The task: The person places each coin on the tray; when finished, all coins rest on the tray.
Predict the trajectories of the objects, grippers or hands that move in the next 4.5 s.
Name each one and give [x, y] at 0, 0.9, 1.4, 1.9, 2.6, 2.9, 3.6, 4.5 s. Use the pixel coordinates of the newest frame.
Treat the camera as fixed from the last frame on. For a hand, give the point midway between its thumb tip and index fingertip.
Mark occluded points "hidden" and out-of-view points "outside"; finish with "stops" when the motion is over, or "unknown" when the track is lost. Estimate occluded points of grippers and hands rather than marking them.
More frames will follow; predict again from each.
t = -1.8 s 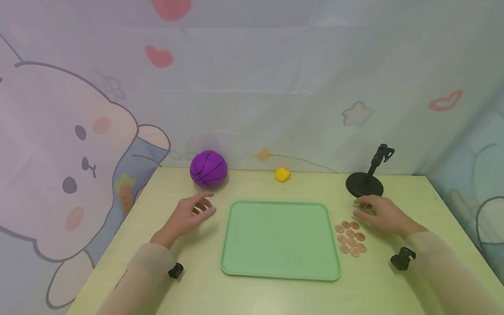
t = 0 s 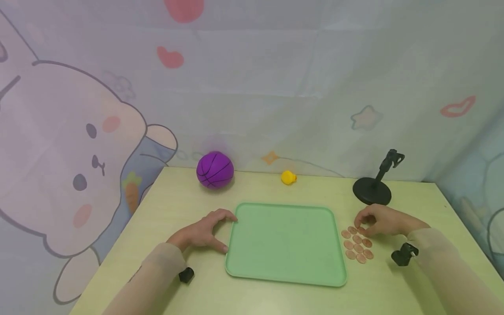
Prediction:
copper coin: [362, 230] [361, 230] [361, 228] [354, 223] [323, 219] [308, 216] [284, 218] [271, 220]
right hand: [351, 227] [353, 227] [352, 225] [343, 219] [315, 215] [300, 213] [279, 215] [267, 216]

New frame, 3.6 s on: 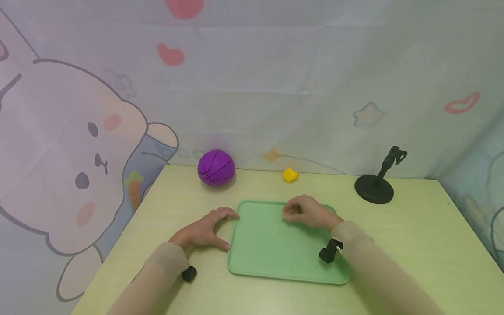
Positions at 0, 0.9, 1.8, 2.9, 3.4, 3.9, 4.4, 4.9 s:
copper coin: [286, 216] [273, 218] stops
right hand: [280, 213] [268, 214] [286, 210] [335, 214] [345, 222] stops

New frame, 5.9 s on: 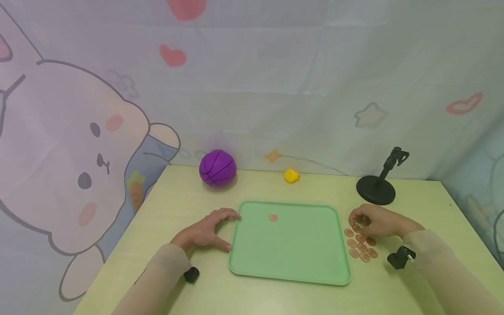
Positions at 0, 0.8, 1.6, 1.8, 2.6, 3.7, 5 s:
copper coin: [356, 227] [356, 228] [356, 227] [356, 227] [356, 225] [320, 215] [298, 219]
right hand: [348, 225] [349, 225] [347, 224] [346, 225] [345, 221] [312, 213] [291, 216]

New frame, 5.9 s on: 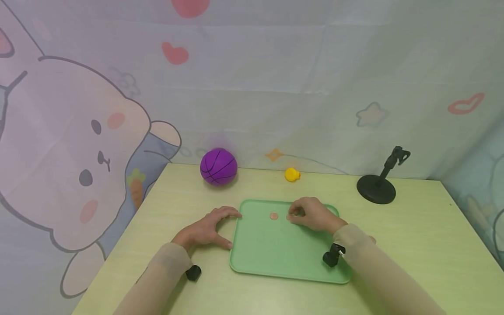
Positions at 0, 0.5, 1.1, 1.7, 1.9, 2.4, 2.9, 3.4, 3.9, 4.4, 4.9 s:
right hand: [285, 214] [284, 214] [291, 211] [322, 207] [332, 209] [343, 222] stops

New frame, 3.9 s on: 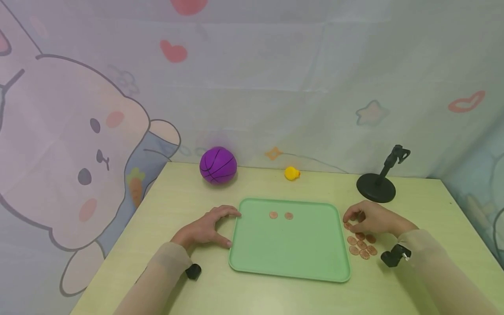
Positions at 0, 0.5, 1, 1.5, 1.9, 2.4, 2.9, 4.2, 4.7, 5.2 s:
copper coin: [347, 226] [348, 226] [348, 226] [348, 226] [349, 224] [349, 220] [347, 215] [315, 216] [308, 219] [305, 218]
right hand: [340, 223] [340, 224] [341, 224] [341, 223] [342, 221] [339, 216] [336, 211] [307, 213] [300, 215] [298, 215]

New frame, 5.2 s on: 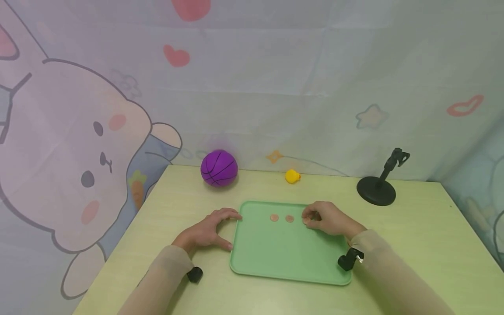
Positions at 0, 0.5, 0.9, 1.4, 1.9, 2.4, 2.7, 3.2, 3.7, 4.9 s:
right hand: [299, 217] [297, 215] [297, 215] [298, 215] [307, 213] [324, 210] [334, 214] [348, 229] [352, 235] [352, 234]

